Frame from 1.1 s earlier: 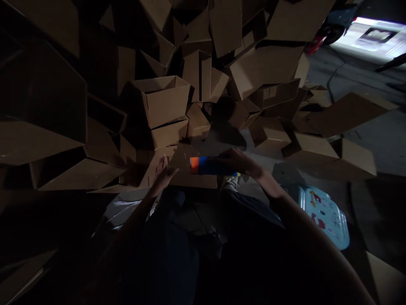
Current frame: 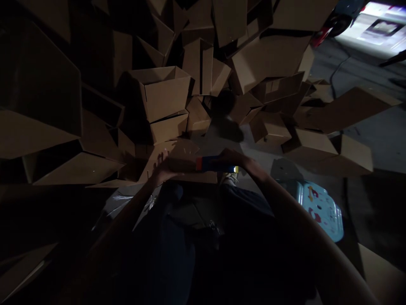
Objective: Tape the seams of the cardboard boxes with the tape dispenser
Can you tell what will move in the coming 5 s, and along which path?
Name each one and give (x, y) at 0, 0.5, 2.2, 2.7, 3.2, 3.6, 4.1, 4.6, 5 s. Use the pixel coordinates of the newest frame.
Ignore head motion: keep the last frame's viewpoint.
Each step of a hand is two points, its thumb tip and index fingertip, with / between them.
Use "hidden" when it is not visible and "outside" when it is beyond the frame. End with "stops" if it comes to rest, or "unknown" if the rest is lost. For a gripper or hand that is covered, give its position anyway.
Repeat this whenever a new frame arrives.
left hand: (182, 173)/(165, 149) (183, 173)/(166, 149) (193, 152)/(190, 142) (184, 150)/(181, 139) (183, 148)/(180, 137) (181, 154)/(177, 147) (181, 154)/(177, 147) (190, 153)/(189, 144) (190, 156)/(188, 148)

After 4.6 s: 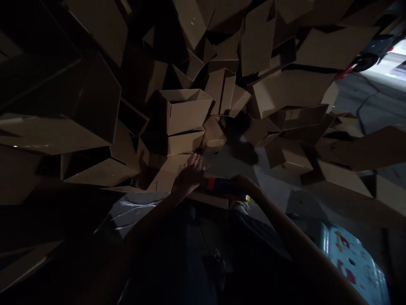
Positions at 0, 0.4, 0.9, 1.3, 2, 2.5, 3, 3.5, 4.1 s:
blue and orange tape dispenser: (227, 187) (227, 188) (227, 189) (226, 188) (226, 188) (208, 173) (201, 172) stops
small brown cardboard box: (208, 189) (208, 190) (208, 190) (206, 190) (207, 189) (187, 172) (183, 172) stops
left hand: (203, 170)/(204, 161) (202, 173)/(202, 165) (199, 177)/(198, 168) (198, 176)/(199, 167) (190, 199)/(202, 170) (178, 190)/(183, 161) (184, 157)/(182, 151) (182, 159)/(182, 161) (183, 159)/(182, 161)
right hand: (221, 181)/(230, 187) (221, 181)/(229, 187) (221, 183)/(229, 189) (223, 183)/(230, 189) (226, 184)/(230, 189) (202, 168)/(210, 170) (195, 167)/(206, 169) (198, 166)/(206, 170) (201, 166)/(208, 169)

